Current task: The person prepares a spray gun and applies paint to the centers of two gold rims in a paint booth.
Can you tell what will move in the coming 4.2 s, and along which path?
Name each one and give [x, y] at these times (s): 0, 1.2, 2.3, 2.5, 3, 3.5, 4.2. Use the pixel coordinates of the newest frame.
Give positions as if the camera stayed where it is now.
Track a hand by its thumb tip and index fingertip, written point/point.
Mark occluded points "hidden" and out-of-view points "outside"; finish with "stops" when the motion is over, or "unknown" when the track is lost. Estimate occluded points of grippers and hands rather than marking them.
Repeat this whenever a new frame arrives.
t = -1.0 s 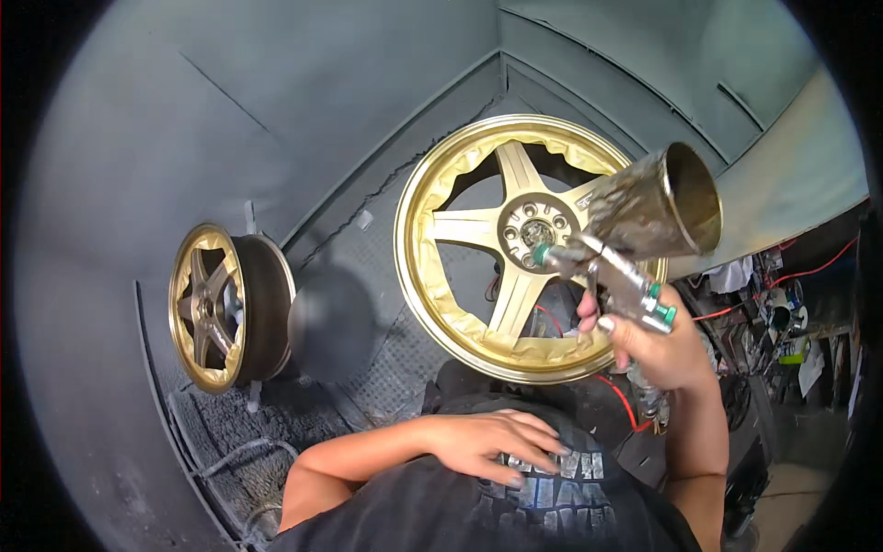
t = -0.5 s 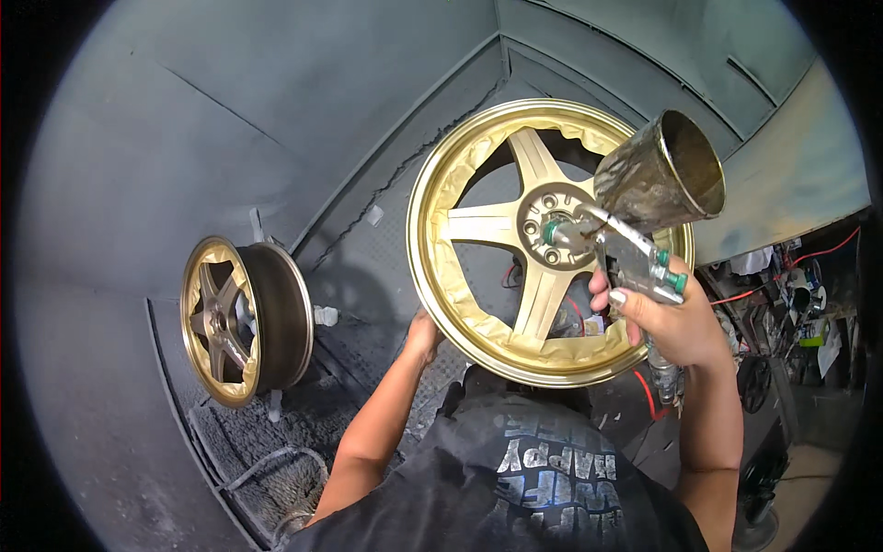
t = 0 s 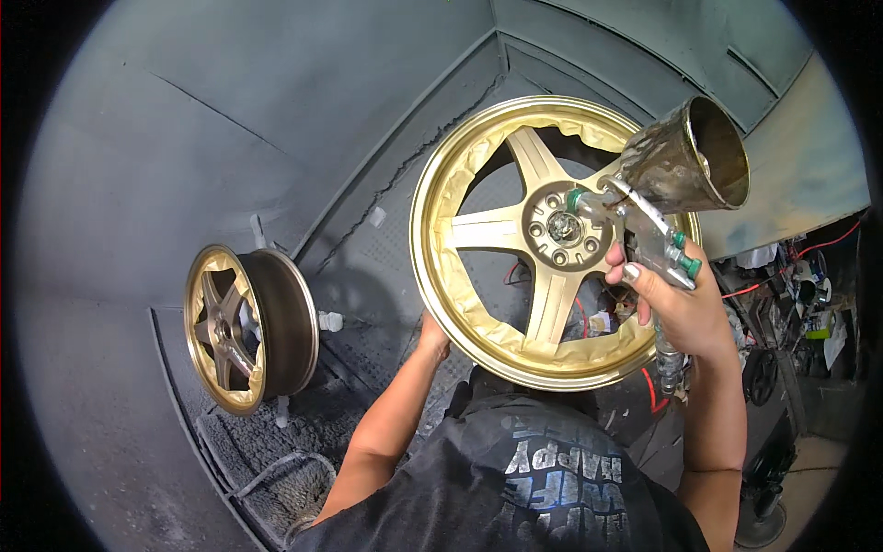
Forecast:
metal spray gun with paint cup: [651, 204] [612, 231] [624, 191] [625, 190] [592, 227] [615, 194] [596, 216]
left hand: [454, 302]/[458, 295] [479, 335]/[485, 330] [473, 321]/[483, 318] [477, 325]/[488, 323] [495, 338]/[508, 336] [473, 323]/[483, 321] [476, 324]/[484, 320]
right hand: [626, 271]/[619, 232] [608, 309]/[588, 265] [607, 260]/[595, 221] [604, 262]/[593, 216] [586, 306]/[563, 259] [599, 270]/[584, 225] [589, 294]/[570, 252]

